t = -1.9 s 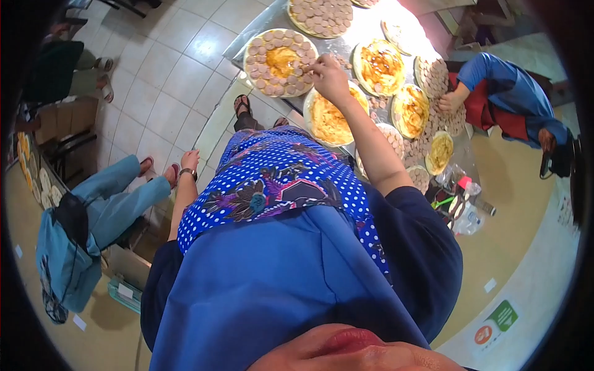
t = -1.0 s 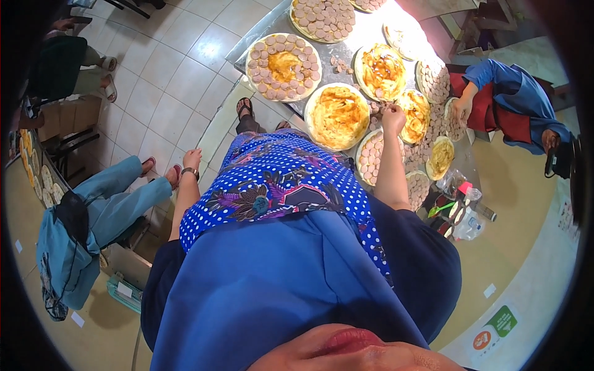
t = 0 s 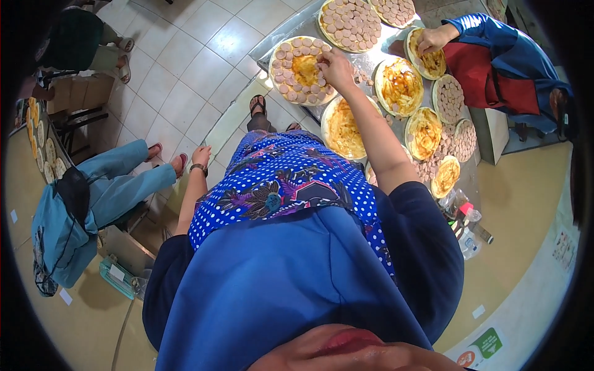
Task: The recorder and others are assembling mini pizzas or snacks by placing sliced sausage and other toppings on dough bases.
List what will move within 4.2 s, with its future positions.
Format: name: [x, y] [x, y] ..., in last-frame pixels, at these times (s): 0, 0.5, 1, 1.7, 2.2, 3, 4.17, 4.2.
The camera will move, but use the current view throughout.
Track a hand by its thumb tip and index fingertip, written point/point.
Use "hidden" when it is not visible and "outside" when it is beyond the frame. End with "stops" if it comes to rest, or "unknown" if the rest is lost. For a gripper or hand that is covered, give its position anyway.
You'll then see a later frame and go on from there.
pink sausage slice: hidden [399, 118] [375, 95] [329, 53] hidden hidden hidden hidden
left hand: [210, 146]/[210, 149] [212, 137]/[210, 140] [211, 139]/[210, 142] [208, 147]/[208, 150] [214, 125]/[212, 130] [214, 140]/[211, 143] stops
right hand: [320, 65]/[321, 62] [401, 118]/[406, 119] [375, 95]/[381, 98] [332, 60]/[334, 56] [385, 131]/[386, 120] [351, 71]/[353, 71] [392, 127]/[392, 124] [391, 135]/[391, 130]

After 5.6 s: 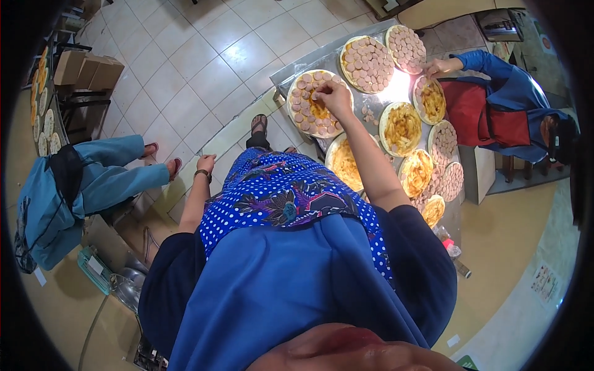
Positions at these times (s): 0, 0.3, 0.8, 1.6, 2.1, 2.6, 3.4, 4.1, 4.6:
pink sausage slice: hidden hidden hidden [411, 199] [412, 183] [316, 102] [326, 102] hidden hidden
left hand: [215, 155]/[213, 157] [215, 150]/[214, 152] [221, 135]/[219, 136] [225, 140]/[222, 140] [213, 146]/[210, 148] [196, 152]/[198, 155] [197, 150]/[197, 154] [225, 142]/[221, 143] [214, 143]/[211, 145]
right hand: [318, 95]/[321, 91] [320, 92]/[322, 88] [391, 166]/[392, 164] [407, 199]/[409, 202] [413, 185]/[415, 183] [320, 101]/[323, 98] [322, 106]/[326, 104] [408, 217]/[409, 220] [406, 188]/[406, 186]

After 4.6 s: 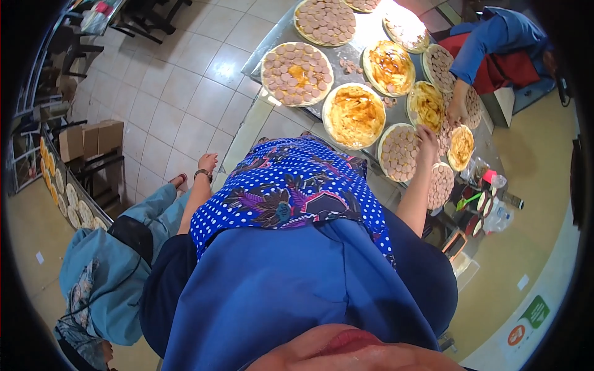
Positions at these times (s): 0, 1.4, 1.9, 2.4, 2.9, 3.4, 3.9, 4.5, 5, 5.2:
pink sausage slice: hidden hidden [427, 144] [374, 86] [301, 70] [292, 70] hidden hidden hidden hidden
left hand: [217, 152]/[216, 155] [217, 171]/[217, 170] [216, 140]/[216, 142] [214, 167]/[215, 169] [217, 176]/[220, 180] [217, 178]/[219, 180] [218, 178]/[219, 180] [217, 173]/[219, 176] [223, 143]/[230, 145] [232, 102]/[250, 104]
right hand: [421, 128]/[421, 126] [374, 75]/[375, 73] [428, 146]/[432, 149] [379, 87]/[376, 82] [300, 68]/[303, 67] [292, 69]/[294, 66] [314, 61]/[314, 57] [303, 64]/[302, 62] [320, 47]/[321, 44] [338, 64]/[338, 62]

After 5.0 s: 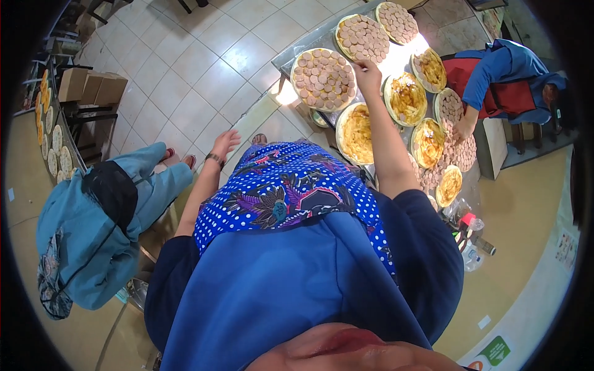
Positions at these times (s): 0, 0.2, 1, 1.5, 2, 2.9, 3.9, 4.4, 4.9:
pink sausage slice: hidden hidden hidden hidden hidden [366, 110] [337, 99] stops
left hand: [233, 129]/[237, 133] [259, 91]/[272, 99] [279, 64]/[292, 69] [230, 136]/[224, 136] [219, 151]/[217, 153] [224, 138]/[221, 139] [224, 147]/[221, 148] [218, 153]/[216, 152] [218, 160]/[215, 161]
right hand: [356, 65]/[357, 63] [367, 85]/[367, 83] [335, 95]/[337, 93] [324, 74]/[316, 63] [372, 82]/[373, 78] [367, 108]/[369, 105] [368, 89]/[368, 87] [370, 83]/[368, 80] [372, 99]/[371, 98]

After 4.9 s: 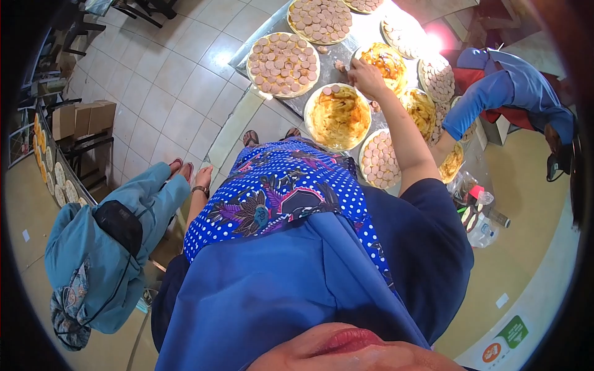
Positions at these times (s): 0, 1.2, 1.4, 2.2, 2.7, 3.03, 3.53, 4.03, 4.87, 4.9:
pink sausage slice: hidden hidden hidden hidden [406, 169] [410, 163] [338, 88] [331, 86] stops
left hand: [213, 167]/[211, 168] [214, 139]/[213, 140] [217, 146]/[215, 147] [209, 119]/[207, 117] [246, 129]/[243, 128] [248, 155]/[245, 154] [233, 177]/[232, 177] [226, 178]/[226, 179] [233, 159]/[231, 159] [234, 156]/[232, 156]
right hand: [355, 82]/[354, 81] [368, 107]/[372, 106] [372, 108]/[376, 108] [379, 134]/[380, 132] [398, 176]/[401, 171] [404, 159]/[407, 157] [337, 88]/[340, 84] [335, 80]/[334, 77] [409, 151]/[410, 149] [409, 156]/[411, 154]

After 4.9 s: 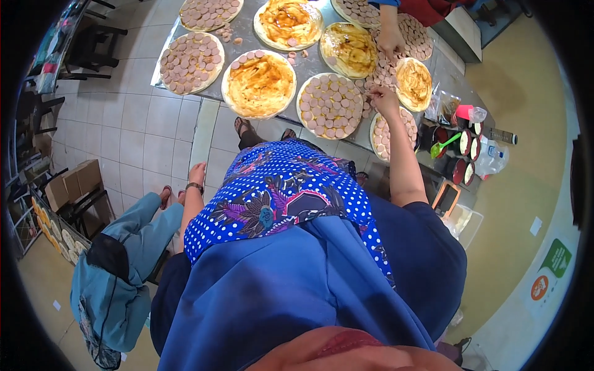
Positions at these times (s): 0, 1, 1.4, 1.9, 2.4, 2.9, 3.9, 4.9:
pink sausage slice: [369, 93] [270, 57] stops
pink sausage slices: hidden hidden hidden [375, 80] [376, 79] [279, 58] [277, 60] [276, 63]
left hand: [205, 162]/[205, 163] [201, 174]/[203, 177] [201, 178]/[202, 180] [204, 158]/[204, 159] [205, 170]/[205, 172] [201, 173]/[202, 175] stops
right hand: [373, 94]/[374, 91] [272, 58]/[274, 54] [302, 51]/[303, 51] [374, 84]/[378, 79] [373, 82]/[377, 81] [277, 60]/[280, 59] [278, 59]/[281, 57] [289, 60]/[284, 54]

